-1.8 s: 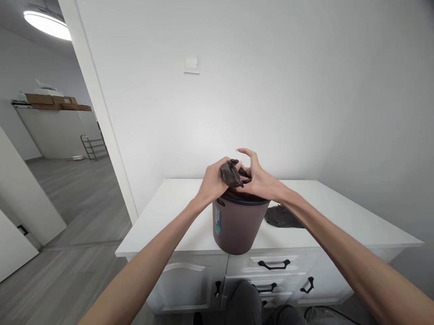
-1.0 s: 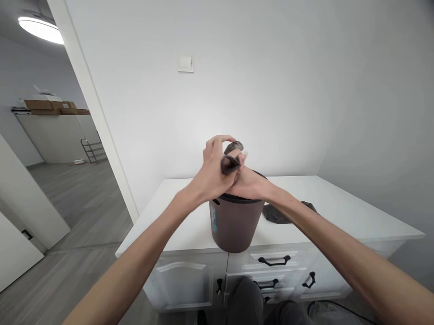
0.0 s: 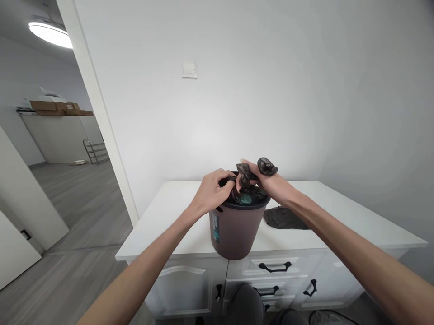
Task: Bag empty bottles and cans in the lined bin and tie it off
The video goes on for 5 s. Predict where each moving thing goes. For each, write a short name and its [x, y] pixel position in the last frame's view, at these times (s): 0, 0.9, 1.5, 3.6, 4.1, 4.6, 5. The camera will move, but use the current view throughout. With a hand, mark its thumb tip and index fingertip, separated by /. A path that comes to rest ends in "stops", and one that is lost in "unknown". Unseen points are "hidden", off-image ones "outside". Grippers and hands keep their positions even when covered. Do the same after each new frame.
mauve plastic waste bin: [237, 226] [237, 226] [237, 226] [231, 190] [232, 186] [233, 191] [239, 194]
black bag of bottles and cans: [245, 188] [233, 184] [234, 190] [280, 188] [281, 191] stops
empty black bin liner: [285, 218] [285, 218] [285, 218] [285, 218] [285, 218] [274, 197] [279, 217]
left hand: [231, 181]/[237, 187] [227, 163]/[235, 179] [216, 163]/[217, 172] [237, 197]/[227, 187] [237, 197]/[226, 187] [237, 200]/[228, 185] [240, 241]/[246, 236]
right hand: [236, 167]/[234, 178] [251, 172]/[237, 171] [251, 196]/[240, 186] [301, 183]/[300, 183] [296, 185]/[299, 188] [292, 221]/[299, 217] [281, 234]/[276, 226]

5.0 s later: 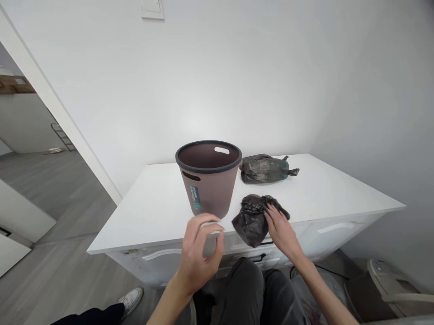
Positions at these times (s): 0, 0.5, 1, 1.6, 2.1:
empty black bin liner: [256, 218] [236, 271] [233, 269] [228, 263] [236, 293]
left hand: [218, 232]/[223, 228] [209, 232]/[221, 239] [203, 218]/[193, 240] [199, 221]/[192, 243] [198, 231]/[192, 251]
right hand: [266, 214]/[262, 206] [256, 267]/[250, 239] [272, 268]/[269, 239] [291, 280]/[291, 257] [251, 315]/[248, 283]

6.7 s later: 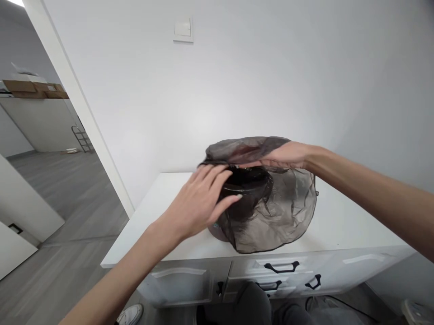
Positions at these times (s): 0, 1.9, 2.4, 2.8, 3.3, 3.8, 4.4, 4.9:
mauve plastic waste bin: [237, 204] hidden [357, 207] [357, 200] stops
empty black bin liner: [263, 193] hidden [375, 207] [364, 198] stops
left hand: [240, 201]/[240, 185] [202, 226]/[198, 211] [201, 226]/[198, 211] [201, 225]/[199, 211] [205, 219]/[201, 206] stops

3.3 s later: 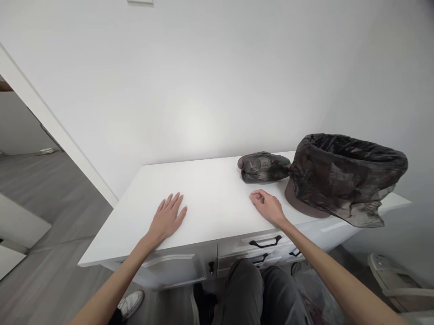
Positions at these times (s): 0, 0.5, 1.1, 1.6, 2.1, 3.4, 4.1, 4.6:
black bag of bottles and cans: [264, 167] [264, 167] [264, 167] [264, 167] [264, 167] hidden [240, 164] [228, 166]
right hand: [252, 197]/[252, 197] [253, 192]/[252, 201] [256, 189]/[255, 197] [259, 188]/[263, 186] [264, 187]/[276, 178] unknown

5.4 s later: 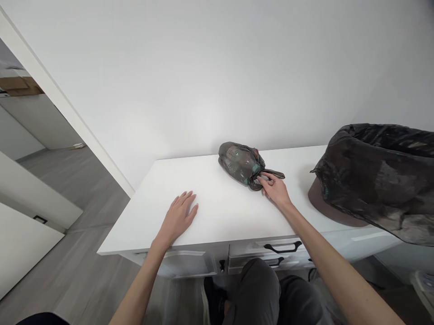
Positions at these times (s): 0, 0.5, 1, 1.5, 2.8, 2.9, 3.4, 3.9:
black bag of bottles and cans: [241, 164] [243, 167] [241, 174] [243, 174] [227, 177] [227, 177] [224, 179] [222, 183]
left hand: [197, 207]/[197, 197] [197, 207]/[197, 196] [219, 201]/[226, 194] [238, 183]/[244, 184] [208, 176]/[208, 168] [209, 177]/[212, 173] [199, 169]/[198, 169] [192, 175]/[188, 180]
right hand: [259, 177]/[259, 175] [252, 181]/[257, 182] [245, 193]/[253, 196] [245, 197]/[251, 200] [244, 199]/[247, 187] [241, 203]/[241, 191] [243, 201]/[249, 210] [242, 205]/[240, 200]

